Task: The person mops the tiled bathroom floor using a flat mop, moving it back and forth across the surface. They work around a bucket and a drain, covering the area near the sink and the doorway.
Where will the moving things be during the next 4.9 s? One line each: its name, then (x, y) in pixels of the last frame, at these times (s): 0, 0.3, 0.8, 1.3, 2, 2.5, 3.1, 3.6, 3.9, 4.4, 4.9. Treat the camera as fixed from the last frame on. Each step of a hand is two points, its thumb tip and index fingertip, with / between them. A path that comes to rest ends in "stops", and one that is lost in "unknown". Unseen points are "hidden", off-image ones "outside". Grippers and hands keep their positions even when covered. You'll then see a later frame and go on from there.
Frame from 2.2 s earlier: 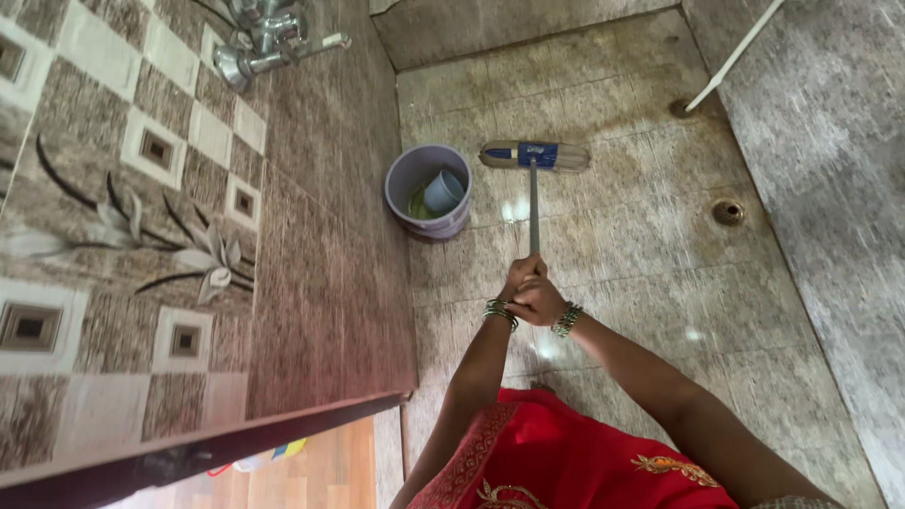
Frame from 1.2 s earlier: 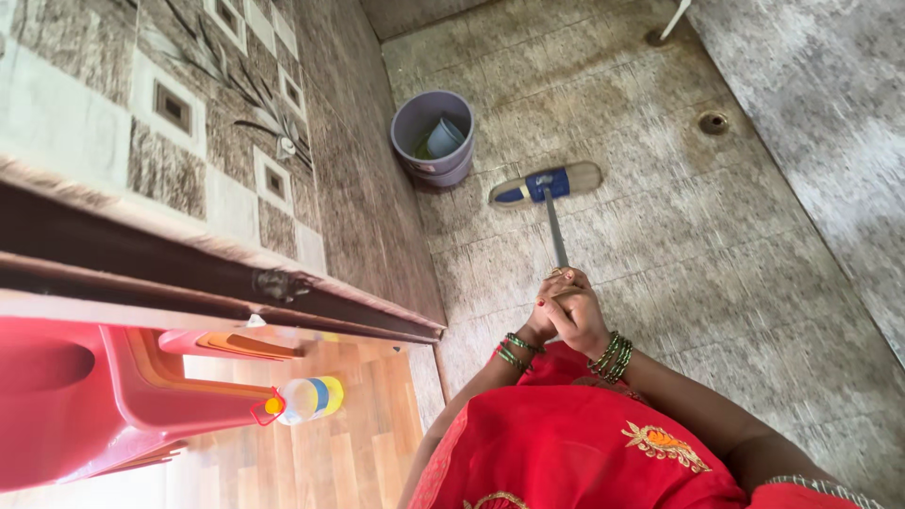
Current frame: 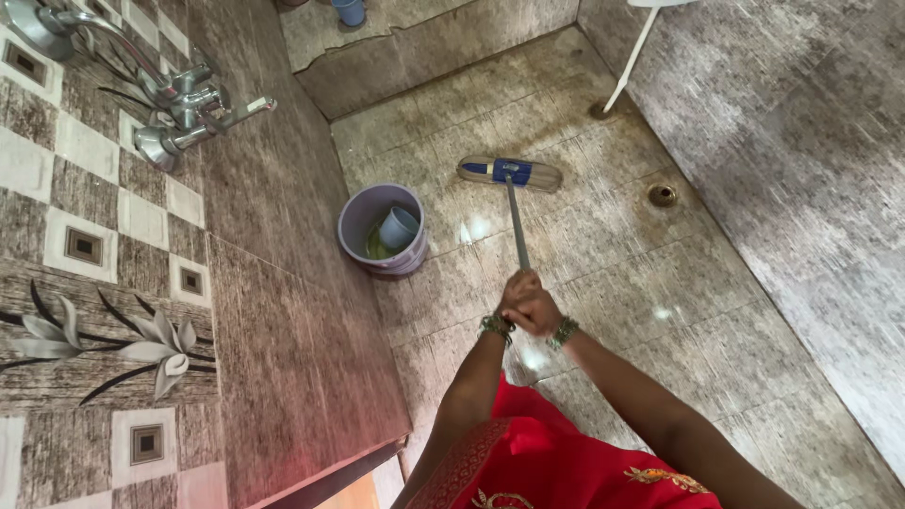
flat mop with blue head and grey handle: (511, 177) (526, 207) (534, 375) (555, 395) (601, 169) (615, 214) (596, 422) (624, 353) (659, 246) (676, 210) (635, 314)
left hand: (536, 268)/(543, 266) (587, 320)/(591, 328) (593, 482)/(590, 471) (579, 489)/(580, 481) (608, 254)/(614, 256) (649, 355)/(652, 359) outside (661, 441)/(663, 453) (682, 363)/(683, 360) (664, 324)/(665, 329) (646, 427)/(644, 436)
right hand: (508, 312)/(522, 319) (559, 367)/(571, 379) outside outside (573, 289)/(586, 297) (611, 388)/(622, 402) outside outside (647, 396)/(671, 404) (627, 365)/(641, 371) (628, 504)/outside

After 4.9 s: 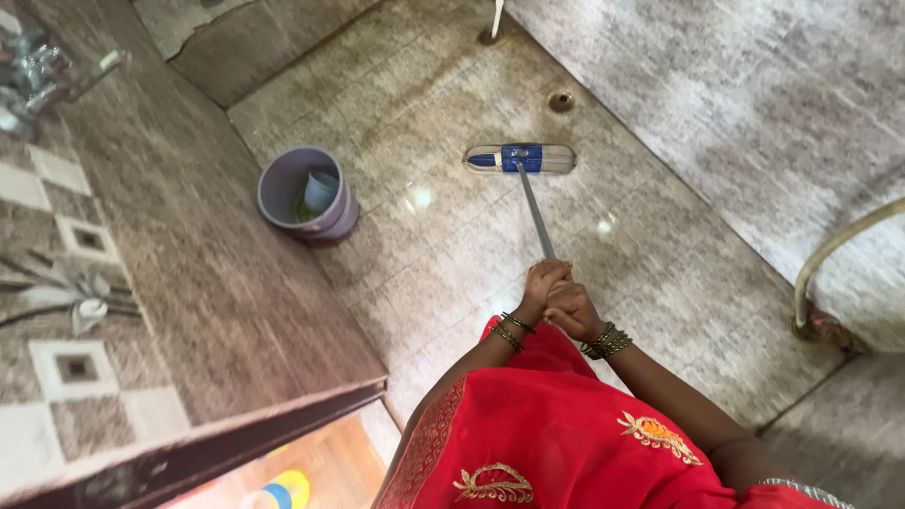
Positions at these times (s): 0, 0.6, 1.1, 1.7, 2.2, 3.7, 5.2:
flat mop with blue head and grey handle: (520, 163) (498, 213) (491, 66) (482, 66) (472, 182) (456, 69) (418, 148)
left hand: (565, 266)/(567, 276) (573, 294)/(572, 309) (550, 154)/(553, 148) (529, 178)/(530, 190) (539, 290)/(536, 289) (513, 180)/(518, 194) (510, 228)/(511, 212)
right hand: (547, 311)/(563, 319) (588, 373)/(581, 360) (532, 175)/(547, 183) (505, 227)/(518, 230) (515, 336)/(529, 339) (496, 234)/(515, 233) (487, 269)/(500, 266)

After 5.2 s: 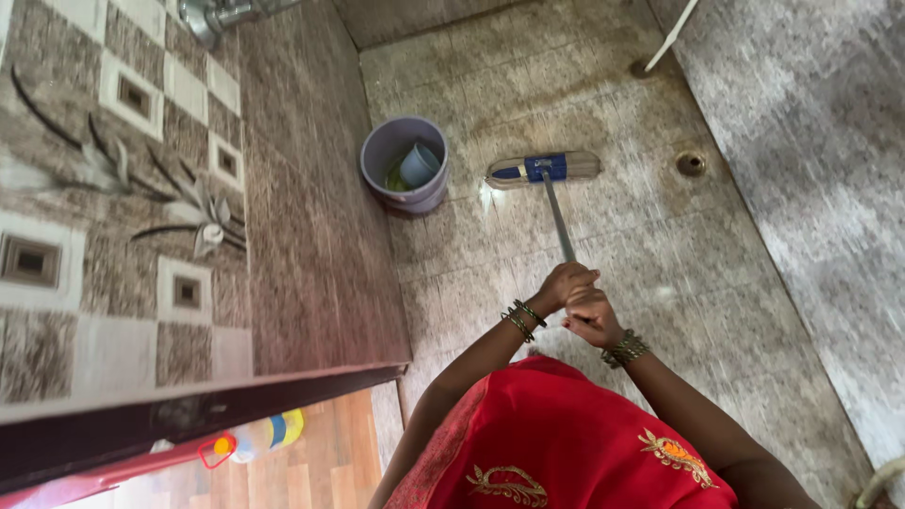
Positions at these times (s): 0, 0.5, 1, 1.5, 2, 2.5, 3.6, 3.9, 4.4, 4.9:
flat mop with blue head and grey handle: (546, 173) (545, 118) (522, 211) (492, 278) (495, 149) (494, 113) (490, 311) (501, 239) (506, 132) (512, 203)
left hand: (595, 285)/(603, 270) (559, 226)/(562, 221) (554, 334)/(550, 337) (547, 375)/(542, 373) (547, 246)/(542, 261) (527, 236)/(530, 232) (550, 375)/(541, 388) (559, 319)/(552, 328) (544, 233)/(545, 253) (564, 327)/(564, 323)
right hand: (566, 321)/(579, 323) (517, 271)/(539, 271) (512, 389)/(538, 390) (500, 451)/(532, 448) (510, 297)/(535, 300) (485, 284)/(502, 288) (500, 449)/(526, 457) (515, 387)/(537, 389) (506, 289)/(525, 295) (527, 366)/(543, 378)

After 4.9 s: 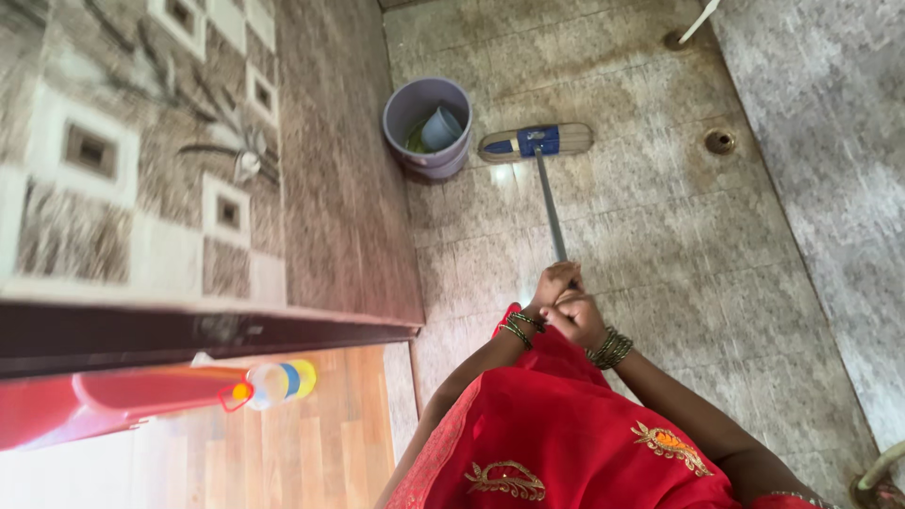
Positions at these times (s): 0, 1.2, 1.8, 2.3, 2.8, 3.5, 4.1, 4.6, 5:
flat mop with blue head and grey handle: (537, 146) (539, 96) (543, 118) (541, 224) (558, 232) (543, 86) (537, 61) (582, 219) (601, 247)
left hand: (583, 276)/(582, 274) (606, 200)/(608, 182) (585, 265)/(593, 244) (579, 326)/(579, 344) (622, 318)/(623, 341) (590, 165)/(584, 184) (602, 188)/(606, 212) (667, 339)/(675, 352) (660, 359)/(664, 366)
right hand: (546, 310)/(561, 323) (576, 212)/(587, 224) (551, 285)/(573, 296) (541, 376)/(560, 389) (615, 388)/(633, 390) (576, 205)/(579, 215) (592, 226)/(595, 239) (692, 362)/(683, 399) (694, 457)/(679, 447)

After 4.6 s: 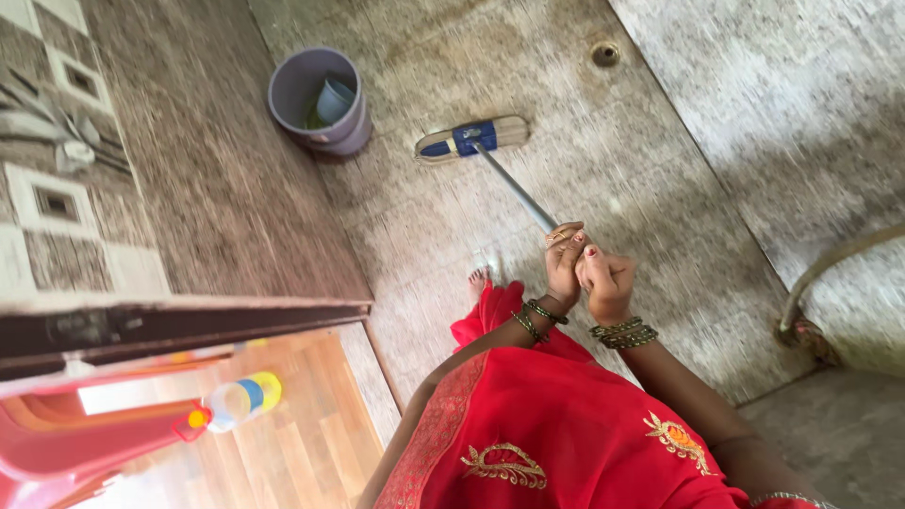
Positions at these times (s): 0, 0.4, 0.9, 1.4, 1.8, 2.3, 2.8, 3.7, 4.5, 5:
flat mop with blue head and grey handle: (475, 143) (495, 164) (498, 19) outside (532, 46) (573, 153) (572, 54) outside (607, 171) (605, 57)
left hand: (577, 238)/(589, 250) (578, 260)/(584, 266) (549, 126)/(551, 114) (560, 100)/(559, 90) (609, 171)/(609, 172) (643, 257)/(634, 279) (609, 189)/(612, 175) (603, 132)/(609, 111) (600, 284)/(604, 273) (615, 174)/(617, 185)
right hand: (593, 249)/(593, 285) (593, 323)/(589, 322) (527, 131)/(533, 140) (531, 120)/(543, 136) (602, 184)/(604, 208) (648, 283)/(638, 307) (596, 194)/(602, 205) (569, 142)/(580, 161) (578, 316)/(592, 321) (601, 199)/(619, 208)

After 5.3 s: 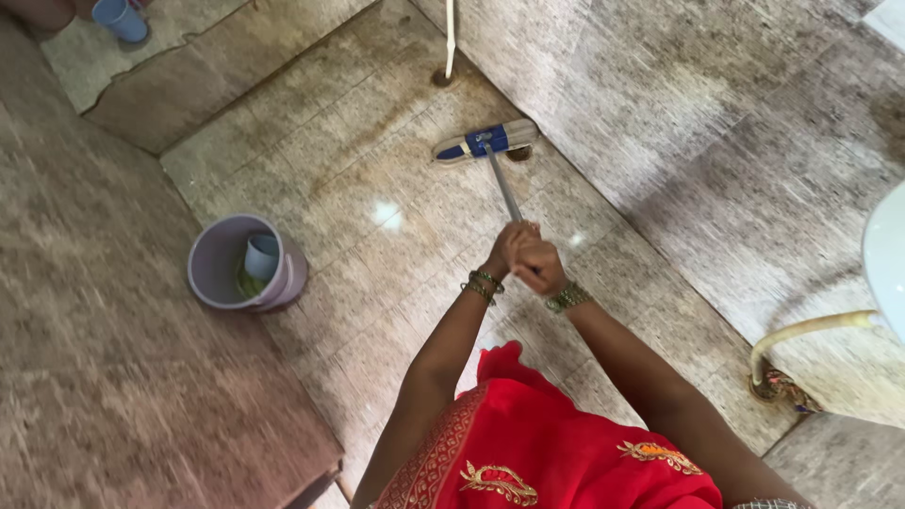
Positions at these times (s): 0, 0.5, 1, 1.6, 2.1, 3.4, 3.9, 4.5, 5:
flat mop with blue head and grey handle: (486, 144) (483, 130) (480, 250) (488, 280) (455, 143) (455, 342) (413, 249) (367, 182) (390, 285)
left hand: (539, 233)/(540, 230) (522, 237)/(523, 246) (548, 354)/(550, 347) (557, 368)/(558, 365) (527, 216)/(523, 221) (552, 415)/(546, 393) (519, 336)/(515, 322) (421, 253)/(431, 271) (474, 392)/(472, 389)
right hand: (513, 265)/(527, 272) (495, 280)/(508, 291) (535, 427)/(552, 433) (550, 484)/(572, 467) (506, 258)/(522, 267) outside (496, 415)/(513, 413) (402, 331)/(429, 324) (452, 488)/(478, 472)

